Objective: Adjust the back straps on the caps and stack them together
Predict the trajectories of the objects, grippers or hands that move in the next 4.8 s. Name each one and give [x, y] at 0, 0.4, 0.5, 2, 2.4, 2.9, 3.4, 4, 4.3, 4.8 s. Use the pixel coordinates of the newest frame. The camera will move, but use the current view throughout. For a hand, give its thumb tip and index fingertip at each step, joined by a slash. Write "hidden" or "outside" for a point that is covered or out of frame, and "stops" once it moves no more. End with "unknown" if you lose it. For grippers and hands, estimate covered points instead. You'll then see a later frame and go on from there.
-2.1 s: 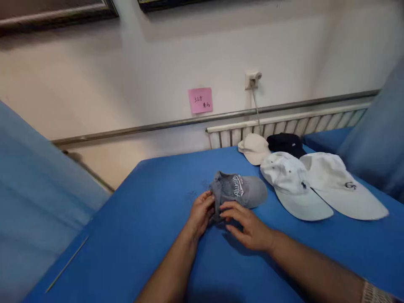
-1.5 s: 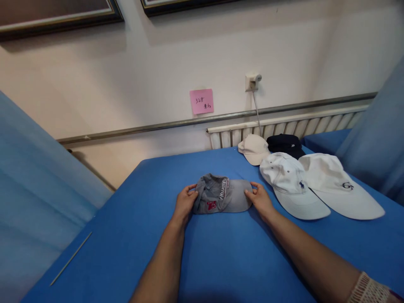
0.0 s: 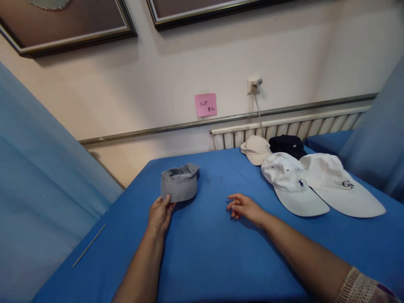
gray baseball cap: [179, 183] [175, 190] stops
white cap with small polo logo: [290, 182] [290, 182] [290, 182] [238, 182] stops
left hand: [171, 196]/[171, 195] [161, 206]/[160, 202] [162, 205]/[158, 200] [210, 191]/[211, 189] [217, 194]/[218, 193] [223, 201]/[223, 194] [228, 205]/[225, 200] [228, 204]/[226, 201] [224, 198]/[220, 202] [212, 190]/[214, 193]
right hand: [229, 207]/[228, 199] [229, 208]/[228, 202] [234, 206]/[233, 201] [268, 173]/[267, 171] [229, 204]/[225, 198] [233, 204]/[229, 196] [235, 205]/[228, 197] [228, 207]/[225, 200] [224, 207]/[223, 203] [226, 203]/[228, 205]

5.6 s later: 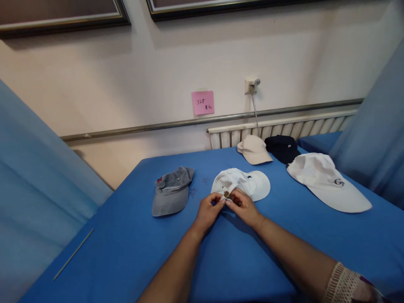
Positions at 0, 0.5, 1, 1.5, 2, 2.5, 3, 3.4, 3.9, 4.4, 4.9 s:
white cap with small polo logo: [239, 183] [240, 182] [237, 188] [228, 183] [230, 177] [182, 165] [166, 182] [169, 184] [170, 186] stops
white cap with CK logo: [326, 181] [326, 181] [326, 181] [326, 181] [326, 181] [326, 181] [326, 181] [326, 181] [326, 181] [326, 181] [302, 176]
left hand: [226, 201]/[226, 202] [212, 198]/[214, 200] [210, 195]/[211, 193] [200, 190]/[195, 182] [223, 196]/[223, 191] [174, 182]/[168, 177] [153, 200]/[152, 193] [154, 200]/[153, 195] [154, 201]/[153, 198] [163, 194]/[160, 188] [229, 204]/[228, 195]
right hand: [228, 202]/[226, 199] [230, 201]/[232, 195] [255, 179]/[257, 174] [259, 178]/[257, 178] [237, 194]/[237, 185] [232, 200]/[231, 199] [231, 201]/[230, 201] [231, 201]/[230, 201] [231, 200]/[230, 200] [305, 175]/[317, 170] [313, 173]/[310, 172]

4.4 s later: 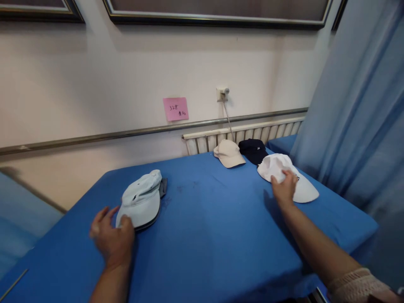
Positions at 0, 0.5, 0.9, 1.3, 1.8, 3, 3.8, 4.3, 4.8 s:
white cap with CK logo: [285, 175] [267, 178] [215, 191] [215, 190] [215, 191] [217, 192] [215, 196] [213, 195] [207, 171]
left hand: [128, 215]/[124, 208] [203, 215]/[203, 205] [194, 206]/[194, 198] [196, 207]/[193, 199] [203, 214]/[201, 205] [201, 214]/[201, 214] [178, 209]/[180, 202] [188, 207]/[184, 193] [176, 202]/[170, 196]
right hand: [270, 177]/[279, 172] [276, 175]/[275, 174] [230, 181]/[225, 177] [201, 215]/[200, 207] [208, 211]/[205, 211] [202, 217]/[199, 211] [222, 192]/[219, 188] [237, 184]/[239, 186] [231, 182]/[231, 179]

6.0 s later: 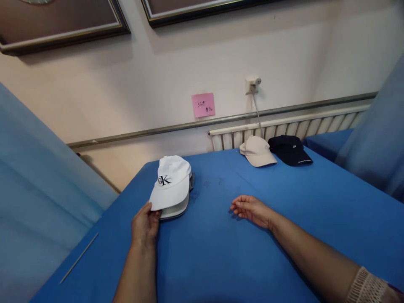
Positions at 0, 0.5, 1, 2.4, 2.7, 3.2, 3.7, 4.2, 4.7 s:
beige baseball cap: [258, 151] [258, 151] [258, 151] [236, 190] [235, 196] [241, 191] stops
right hand: [235, 204]/[233, 203] [235, 204]/[233, 204] [239, 196]/[240, 195] [263, 176]/[262, 174] [251, 194]/[249, 186] [235, 211]/[226, 206] [235, 214]/[228, 202] [237, 210]/[230, 200] [236, 212]/[228, 206]

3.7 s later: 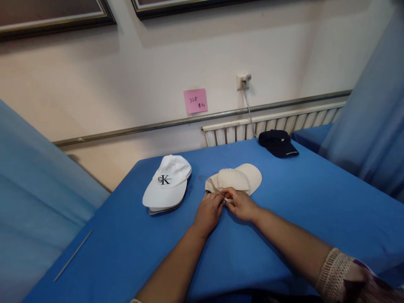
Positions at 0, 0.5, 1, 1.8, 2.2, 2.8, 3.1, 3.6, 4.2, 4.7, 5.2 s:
left hand: [226, 204]/[229, 200] [226, 205]/[229, 200] [223, 203]/[224, 198] [218, 202]/[221, 198] [217, 198]/[220, 200] [220, 203]/[221, 197] [220, 202]/[222, 196] [226, 205]/[228, 201] [225, 208]/[227, 207] [226, 209]/[227, 205] [229, 211]/[229, 207]

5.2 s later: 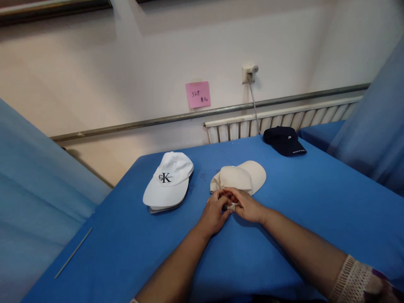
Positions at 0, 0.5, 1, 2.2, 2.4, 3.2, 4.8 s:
beige baseball cap: [237, 178] [238, 178] [239, 180] [235, 186] [233, 190] [233, 169] hidden
left hand: [232, 212]/[233, 207] [226, 202]/[223, 203] [219, 198]/[222, 200] [201, 196]/[204, 189] [204, 196]/[207, 193] [229, 190]/[227, 186] unknown
right hand: [237, 208]/[223, 190] [225, 213]/[220, 199] [223, 210]/[221, 203] [259, 170]/[264, 165] [257, 170]/[258, 172] [244, 183]/[244, 178] [238, 185]/[239, 183]

